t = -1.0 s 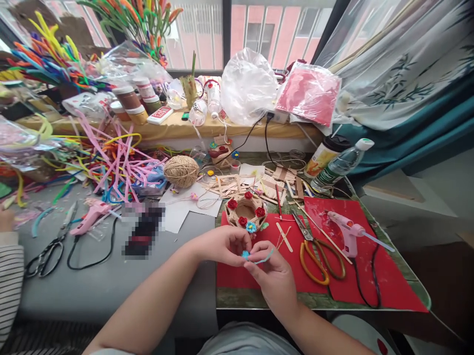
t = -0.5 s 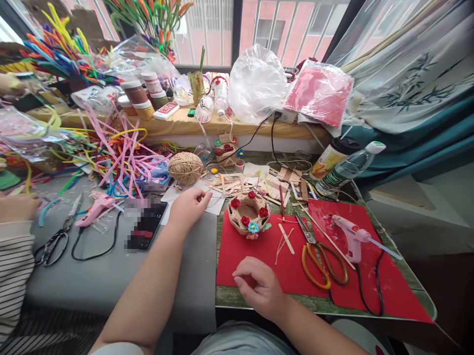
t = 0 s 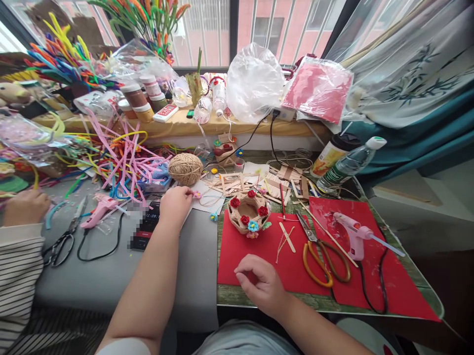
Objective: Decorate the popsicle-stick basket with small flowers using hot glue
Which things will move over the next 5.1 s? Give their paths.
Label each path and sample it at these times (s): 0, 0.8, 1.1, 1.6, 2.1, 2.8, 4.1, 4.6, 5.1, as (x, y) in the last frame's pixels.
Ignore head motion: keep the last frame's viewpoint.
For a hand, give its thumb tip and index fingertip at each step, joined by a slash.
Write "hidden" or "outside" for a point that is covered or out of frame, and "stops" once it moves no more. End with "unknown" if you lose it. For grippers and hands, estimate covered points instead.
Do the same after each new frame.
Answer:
pink pipe-cleaner flower: (197, 195) (236, 237) (250, 248) (250, 246) (212, 198) (198, 197) stops
popsicle-stick basket with flowers: (249, 213) (249, 213) (249, 213) (249, 213) (249, 213) (254, 219) (258, 242) stops
yellow pipe-cleaner flower: hidden hidden hidden hidden hidden hidden (268, 187) (265, 176) (231, 206)
left hand: (192, 194)/(193, 195) (243, 242)/(244, 229) (252, 252)/(258, 244) (248, 250)/(253, 246) (216, 201)/(213, 195) (232, 207)/(236, 205) (240, 222)/(234, 226) (244, 221)/(236, 225) (230, 208)/(227, 191)
right hand: (240, 275)/(237, 278) (263, 271)/(277, 242) (273, 260)/(268, 256) (277, 262)/(272, 261) (272, 265)/(269, 254) (271, 242)/(275, 220) (277, 194)/(272, 189) (276, 191)/(272, 188) (278, 226)/(278, 227)

